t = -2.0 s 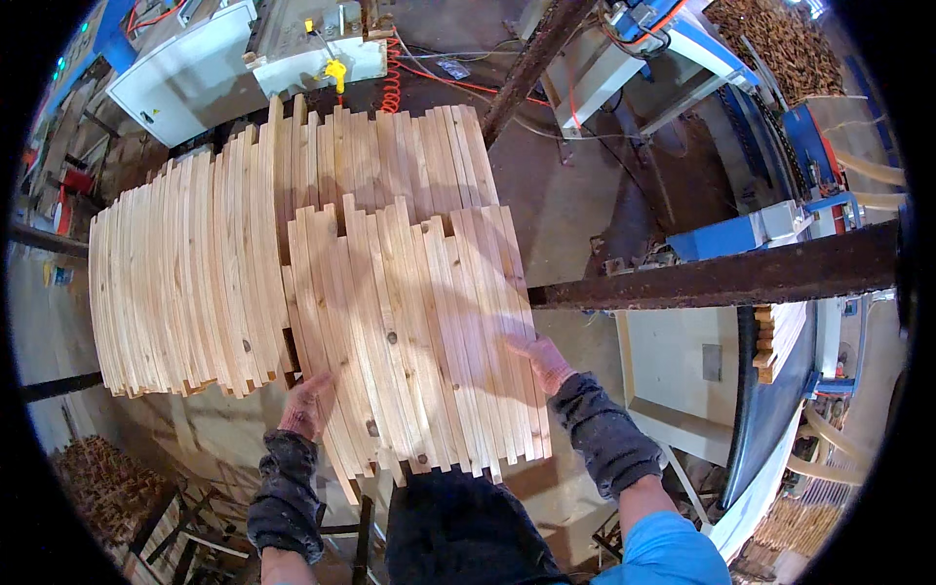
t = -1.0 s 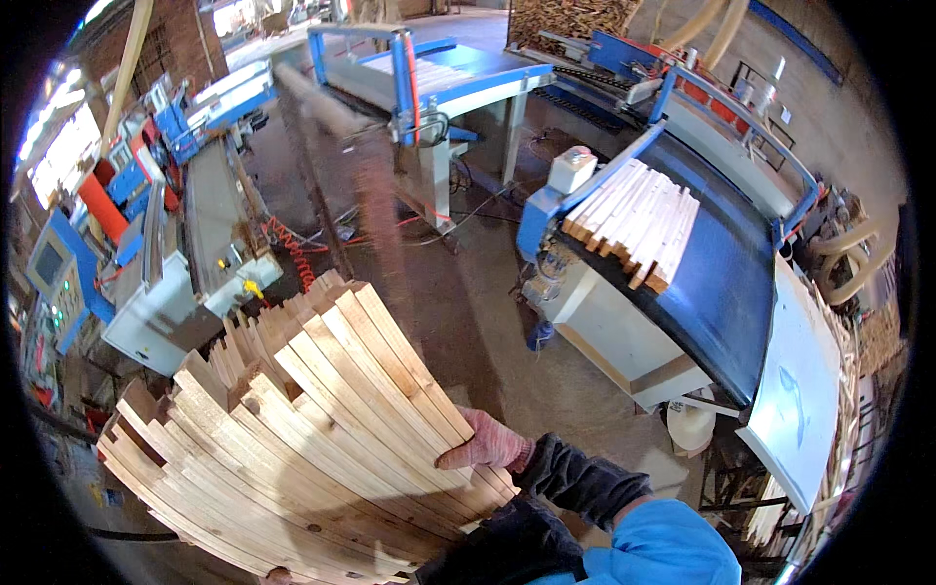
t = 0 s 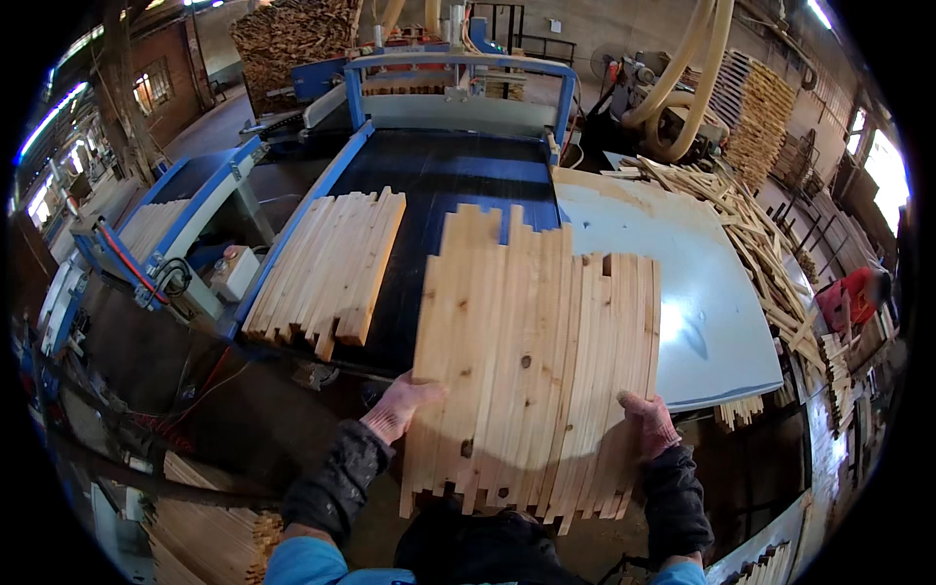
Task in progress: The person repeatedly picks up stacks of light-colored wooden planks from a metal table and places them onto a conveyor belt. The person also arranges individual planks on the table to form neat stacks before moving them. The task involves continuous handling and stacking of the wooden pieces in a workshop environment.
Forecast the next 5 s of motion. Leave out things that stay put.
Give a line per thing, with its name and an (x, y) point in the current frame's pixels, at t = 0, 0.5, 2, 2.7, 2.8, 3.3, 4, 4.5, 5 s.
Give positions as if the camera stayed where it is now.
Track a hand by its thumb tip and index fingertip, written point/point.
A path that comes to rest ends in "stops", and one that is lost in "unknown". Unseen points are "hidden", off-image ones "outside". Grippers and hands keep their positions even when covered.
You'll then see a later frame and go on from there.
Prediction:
batch of light wooden planks: (529, 366) (512, 310) (441, 278) stops
batch of light wooden planks: (180, 525) (180, 525) (180, 525) (180, 525) (180, 525) (182, 544) (183, 535) (189, 536) (217, 564)
left hand: (443, 390)/(449, 377) (452, 290)/(432, 292) (406, 481)/(413, 481) outside outside outside outside (195, 568)/(197, 574) outside
right hand: (623, 399)/(623, 395) (593, 325)/(587, 331) (525, 422)/(532, 404) (326, 511)/(332, 501) (291, 523)/(296, 514) (224, 536)/(224, 520) (220, 512)/(223, 507) (195, 500)/(199, 483) (238, 535)/(248, 525)

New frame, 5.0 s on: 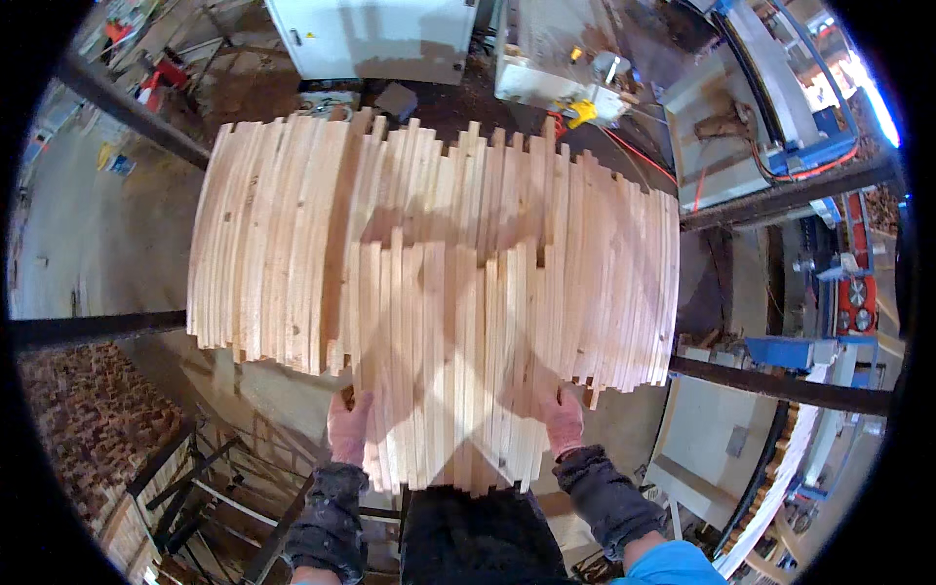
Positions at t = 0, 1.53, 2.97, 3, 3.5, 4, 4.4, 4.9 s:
batch of light wooden planks: (453, 363) (706, 505) (713, 569) (713, 568) (707, 564) (707, 563) (719, 573) (719, 573)
small bunch of wooden planks: hidden hidden (728, 542) (727, 541) (734, 514) (741, 510) (738, 514) (737, 524)
left hand: (368, 391)/(357, 383) (634, 544)/(648, 502) (726, 554)/(727, 536) (726, 554)/(729, 535) (730, 534)/(745, 510) (737, 527)/(756, 509) (746, 521)/(765, 499) (794, 379)/(813, 351)
right hand: (541, 390)/(550, 386) outside/(690, 564) outside outside/(698, 584) (701, 583)/(696, 582) (699, 582)/(697, 582) outside (733, 535)/(730, 533)

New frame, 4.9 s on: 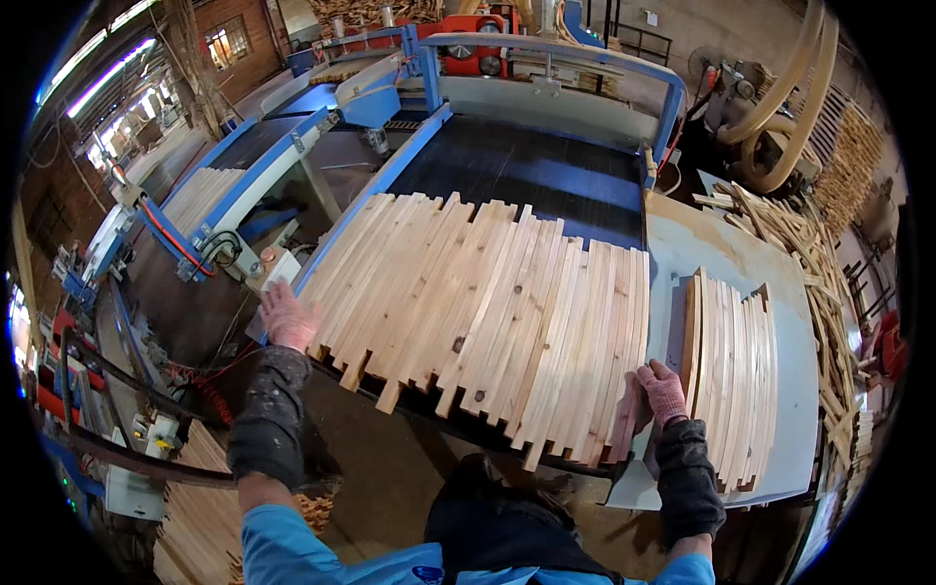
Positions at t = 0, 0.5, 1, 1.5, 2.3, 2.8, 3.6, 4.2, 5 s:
small bunch of wooden planks: (632, 351) (638, 345) (641, 251) hidden hidden hidden hidden hidden hidden
single wooden plank: hidden hidden hidden hidden hidden (780, 416) (791, 412) (795, 487) hidden
left hand: (315, 306)/(281, 279) (270, 289)/(253, 262) (393, 406)/(408, 392) (431, 484)/(427, 483) (433, 478)/(435, 476) (473, 522)/(474, 517) (516, 521)/(514, 518) (579, 524)/(577, 514) (636, 540)/(627, 540)
right hand: (642, 369)/(651, 359) (643, 375)/(661, 356) (685, 391)/(699, 369) (589, 455)/(608, 426) (624, 558)/(639, 551) (729, 480)/(750, 448) (751, 452)/(764, 427) (747, 566)/(763, 551) outside

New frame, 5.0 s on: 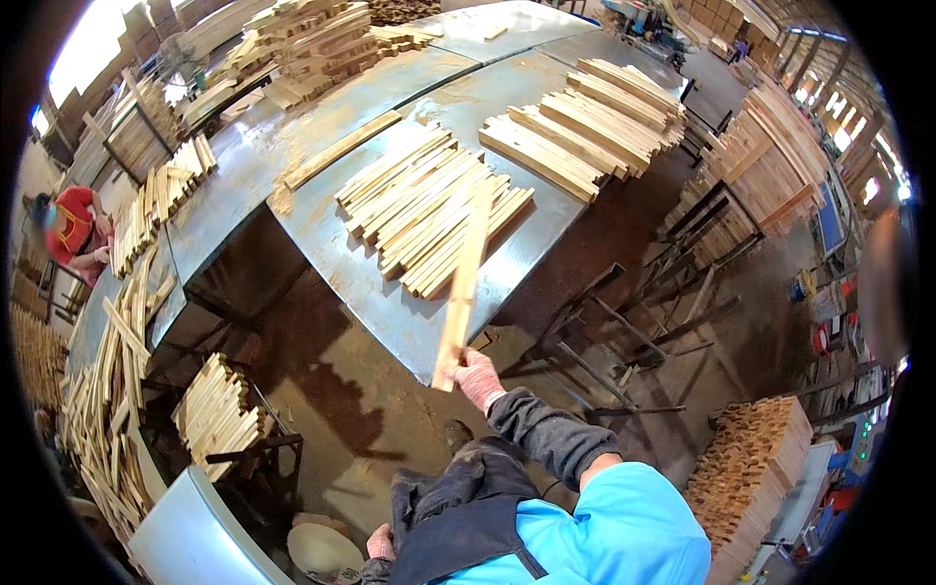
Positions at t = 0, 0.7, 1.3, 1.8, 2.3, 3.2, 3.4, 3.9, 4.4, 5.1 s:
single wooden plank: (465, 285) (494, 241) (489, 245) (489, 245) (489, 245) hidden hidden hidden hidden hidden
left hand: (385, 523)/(393, 529) (331, 472)/(331, 478) (347, 430)/(352, 436) (414, 500)/(414, 496) (347, 485)/(351, 488) (235, 344)/(239, 349) (208, 283)/(210, 288) (176, 229)/(162, 230) (171, 209)/(175, 211) (180, 206)/(179, 207)
right hand: (445, 368)/(448, 351) (449, 288)/(466, 291) (453, 337)/(459, 335) (446, 338)/(449, 336) (362, 371)/(365, 368) (274, 250)/(283, 252) (255, 236)/(265, 238) (210, 200)/(219, 193) (199, 186)/(202, 174) (185, 211)/(191, 203)

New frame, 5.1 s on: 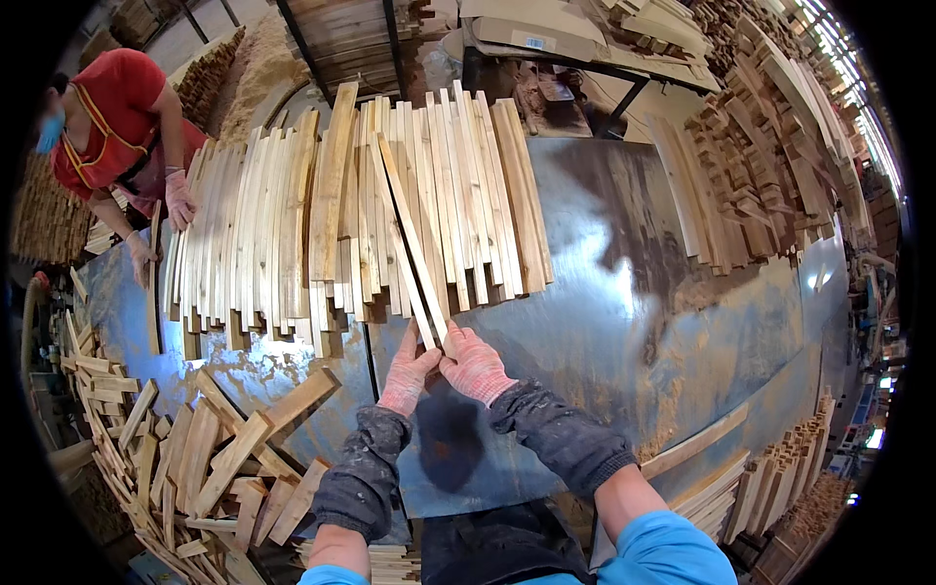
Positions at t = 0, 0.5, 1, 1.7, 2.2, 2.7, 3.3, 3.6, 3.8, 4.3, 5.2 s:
pair of wooden planks: (411, 246) (403, 233) (402, 231) (404, 232) (403, 231) (400, 232) (386, 257) (388, 260) (387, 261) (390, 264) (520, 334)
single wooden plank: (332, 178) (334, 161) (331, 153) (337, 216) (328, 215) (321, 218) (319, 206) (330, 250) (330, 250) hidden hidden
small bunch of wooden planks: (298, 212) (298, 212) (298, 212) (298, 212) (298, 212) (298, 212) (298, 212) (298, 212) (299, 215) (332, 248) (329, 235)
left hand: (437, 350)/(420, 314) (356, 253)/(318, 226) (353, 217)/(321, 191) (347, 270)/(320, 255) (327, 265)/(304, 266) (320, 283)/(301, 275) (308, 279)/(298, 280) (296, 276)/(282, 270) (305, 282)/(281, 268) (333, 289)/(334, 286) (344, 284)/(318, 247)
right hand: (442, 360)/(453, 322) (420, 334)/(444, 295) (420, 337)/(442, 297) (424, 332)/(445, 295) (421, 333)/(442, 294) (420, 333)/(441, 296) (400, 367)/(425, 327) (402, 368)/(426, 326) (402, 368)/(426, 327) (405, 368)/(426, 327) (502, 437)/(511, 407)

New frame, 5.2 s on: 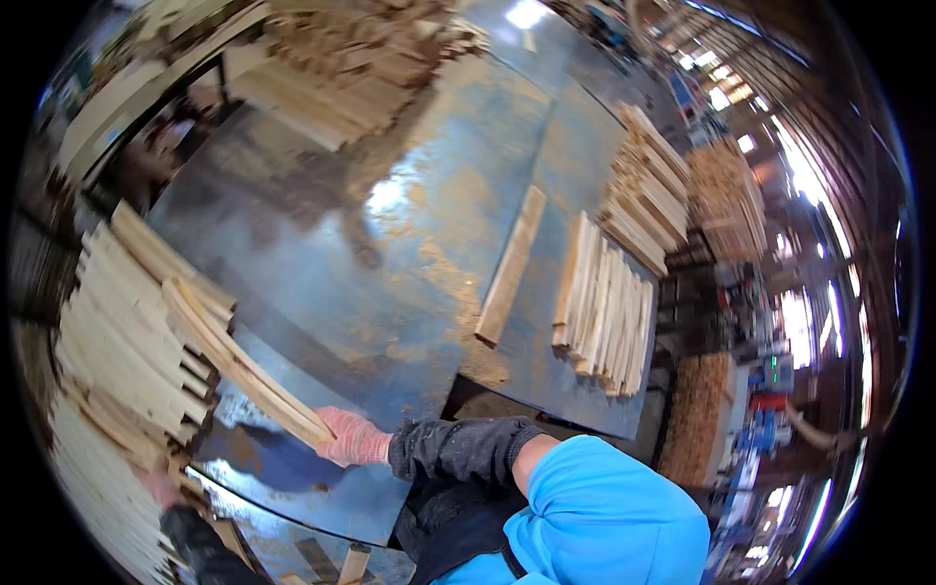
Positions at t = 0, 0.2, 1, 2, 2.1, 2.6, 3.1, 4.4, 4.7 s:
pair of wooden planks: (238, 373) (302, 355) (645, 357) (630, 342) (629, 343) (652, 342) (659, 358) outside outside
small bunch of wooden planks: (124, 436) (162, 441) (671, 369) (699, 334) (694, 333) (675, 295) (643, 278) hidden hidden
left hand: (161, 455)/(132, 450) (210, 477)/(174, 466) (598, 416)/(576, 378) (636, 387)/(620, 354) (632, 383)/(615, 355) (630, 298)/(630, 285) (608, 277)/(609, 258) (527, 532)/(524, 526) (559, 525)/(556, 520)
right hand: (319, 449)/(306, 419) (370, 438)/(359, 410) (629, 409)/(628, 402) (622, 381)/(616, 376) (621, 381)/(616, 374) (644, 376)/(641, 371) (649, 392)/(648, 388) (509, 548)/(484, 551) (438, 561)/(416, 564)

